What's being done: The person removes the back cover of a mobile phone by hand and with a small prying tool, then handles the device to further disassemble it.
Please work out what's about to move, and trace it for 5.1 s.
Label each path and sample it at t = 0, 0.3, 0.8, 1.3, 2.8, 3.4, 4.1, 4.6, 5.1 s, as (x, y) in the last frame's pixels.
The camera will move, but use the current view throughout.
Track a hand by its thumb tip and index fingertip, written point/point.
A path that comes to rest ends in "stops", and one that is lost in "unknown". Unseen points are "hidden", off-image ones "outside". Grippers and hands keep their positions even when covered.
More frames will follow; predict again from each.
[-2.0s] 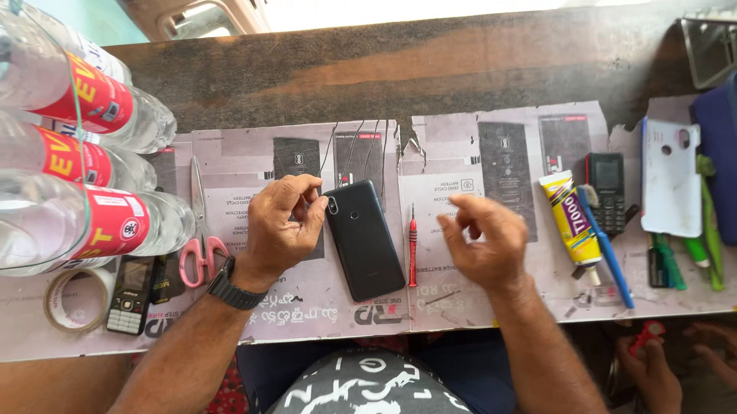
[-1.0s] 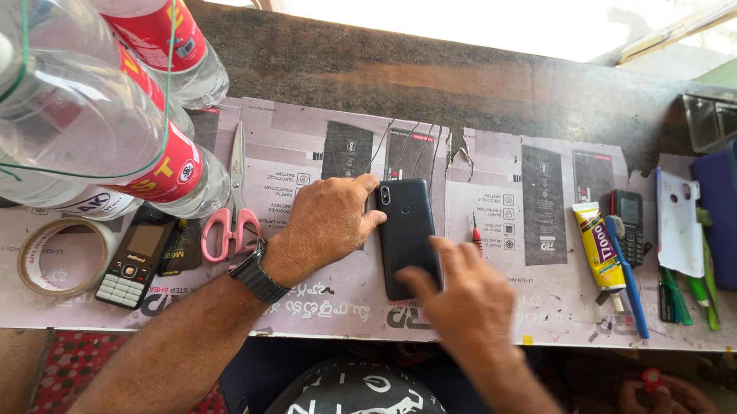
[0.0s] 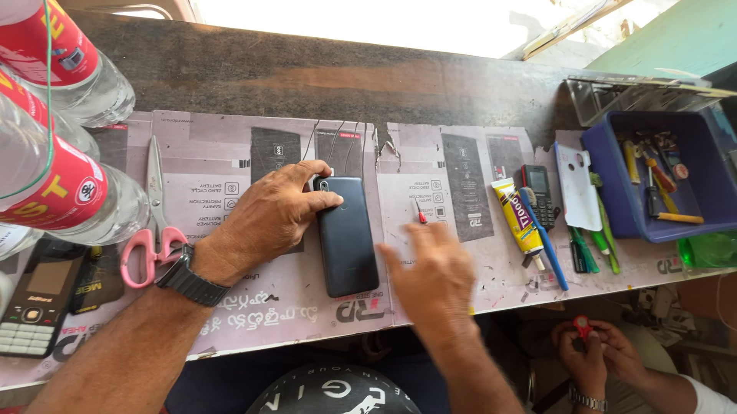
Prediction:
dark blue smartphone: (346, 236) (346, 232) (347, 217) (346, 216) (360, 211) (371, 213) (370, 207) (366, 213) (311, 228)
small red screwdriver: (423, 219) (444, 232) (484, 228) stops
left hand: (314, 202)/(338, 200) (313, 202)/(342, 199) (327, 191)/(345, 187) (314, 182)/(325, 151) (322, 179)/(336, 160) (328, 183)/(330, 173) (313, 164)/(337, 189) (322, 175)/(342, 163) (274, 157)/(355, 177)
right hand: (378, 245)/(406, 226) (441, 239)/(448, 232) (361, 252)/(367, 224) (376, 285)/(380, 195) (377, 243)/(378, 212) (401, 227)/(377, 220) (422, 216)/(386, 212) (382, 252)/(368, 225) (290, 283)/(326, 176)

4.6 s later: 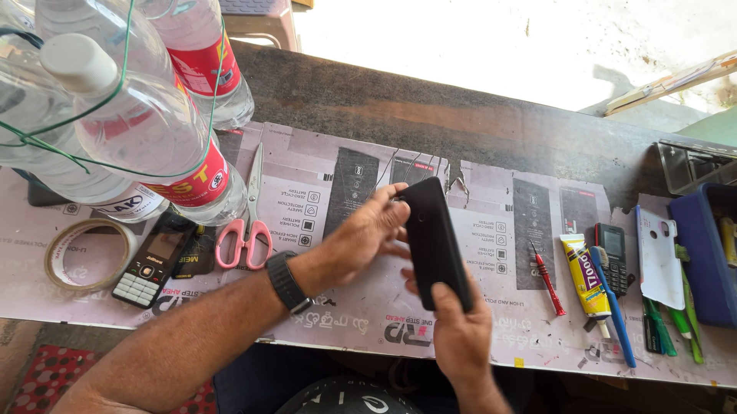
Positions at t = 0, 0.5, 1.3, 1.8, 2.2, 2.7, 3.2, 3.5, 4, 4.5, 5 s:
dark blue smartphone: (433, 245) (383, 248) (391, 204) (399, 223) (374, 268) (374, 226) (374, 226) (402, 230) (440, 269) (447, 278) (441, 277)
left hand: (398, 203)/(415, 195) (363, 181)/(425, 210) (367, 177)/(417, 199) (398, 200)/(400, 174) (374, 181)/(435, 200) (344, 161)/(407, 171) (347, 162)/(407, 180) (393, 196)/(394, 176) (408, 228)/(427, 204) (415, 236)/(426, 223) (413, 236)/(426, 220)
right hand: (440, 284)/(429, 257) (352, 295)/(400, 205) (337, 258)/(389, 191) (396, 257)/(403, 229) (352, 206)/(398, 153) (363, 302)/(389, 259) (381, 290)/(389, 275) (392, 286)/(430, 247) (446, 257)/(420, 259) (448, 263)/(404, 263) (446, 261)/(406, 258)

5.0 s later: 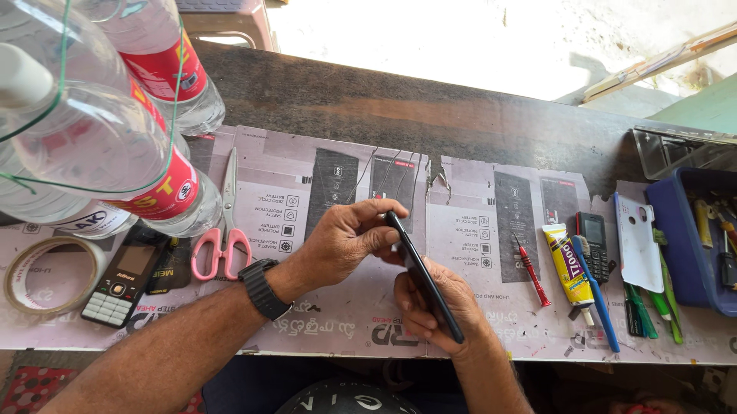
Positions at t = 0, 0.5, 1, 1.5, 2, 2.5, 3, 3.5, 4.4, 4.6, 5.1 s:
dark blue smartphone: (425, 277) (396, 244) (398, 245) (388, 238) (383, 237) (372, 237) (365, 206) (364, 198) (367, 207) (367, 213) (376, 238)
metal ejector pin on orange string: hidden hidden hidden hidden (437, 355) (555, 342) (483, 296) (444, 271) (439, 255) (428, 264) (431, 270)
left hand: (394, 237)/(407, 220) (395, 228)/(405, 231) (389, 213)/(422, 224) (383, 227)/(417, 241) (378, 232)/(413, 238) (369, 230)/(401, 231) (360, 193)/(385, 190) (359, 186)/(378, 182) (366, 189)/(387, 195) (370, 193)/(376, 184) (397, 237)/(379, 168)
right hand: (429, 261)/(390, 259) (415, 301)/(423, 285) (427, 356)/(442, 343) (390, 344)/(402, 325) (443, 378)/(434, 377) (591, 379)/(565, 365) (429, 241)/(435, 235) (454, 284)/(459, 261) (446, 267)/(440, 256) stops

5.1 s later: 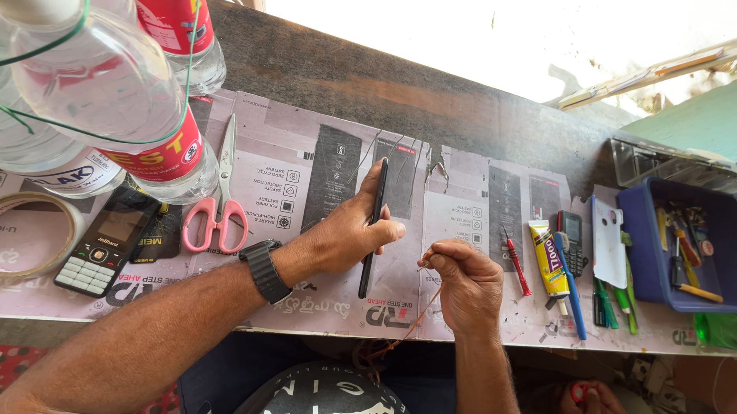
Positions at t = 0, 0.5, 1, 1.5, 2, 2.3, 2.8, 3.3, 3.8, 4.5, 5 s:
dark blue smartphone: (373, 228) (373, 233) (375, 235) (377, 245) (380, 262) stops
metal ejector pin on orange string: (423, 263) (411, 249) (399, 244) (429, 253) (424, 237) (418, 239) (433, 241) (425, 247) (412, 243) (405, 241) (401, 240)
left hand: (397, 228)/(379, 156) (393, 242)/(390, 165) (395, 239)/(392, 172) (404, 258)/(397, 171) (402, 273)/(393, 203) (407, 274)/(392, 201) (403, 271)/(389, 196) (407, 273)/(387, 197) (407, 272)/(386, 199) (407, 272)/(384, 198) (408, 266)/(383, 192)
right hand: (436, 261)/(437, 248) (421, 251)/(428, 244) (402, 251)/(403, 247) (430, 254)/(436, 246) (426, 239)/(445, 240) (422, 243)/(446, 239) (438, 240)/(439, 227) (435, 246)/(437, 236) (422, 243)/(427, 235) (411, 239)/(421, 230) (410, 236)/(414, 233)

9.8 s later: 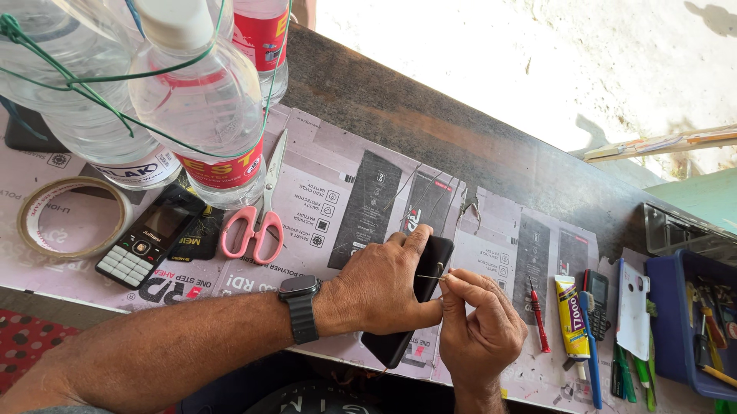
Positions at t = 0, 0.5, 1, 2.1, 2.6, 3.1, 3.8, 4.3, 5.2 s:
dark blue smartphone: (411, 300) (409, 298) (408, 292) (421, 280) (438, 292) (433, 296) (432, 300) (436, 297) (438, 270)
metal ejector pin on orange string: (436, 276) (464, 288) (428, 403) hidden hidden hidden hidden hidden hidden
left hand: (439, 303)/(413, 229) (434, 305)/(411, 229) (428, 300)/(427, 230) (421, 268)/(452, 245) (420, 239)/(437, 236) (414, 250)/(433, 239) (413, 259)/(427, 243) (413, 248)/(424, 241) (412, 228)/(418, 235)
right hand: (443, 278)/(450, 281) (476, 289)/(487, 292) (438, 410)/(443, 399) (440, 309)/(448, 277) (445, 292)/(439, 272) (439, 297)/(433, 272) (436, 301)/(430, 280) (440, 299)/(437, 280) (450, 273)/(442, 246)

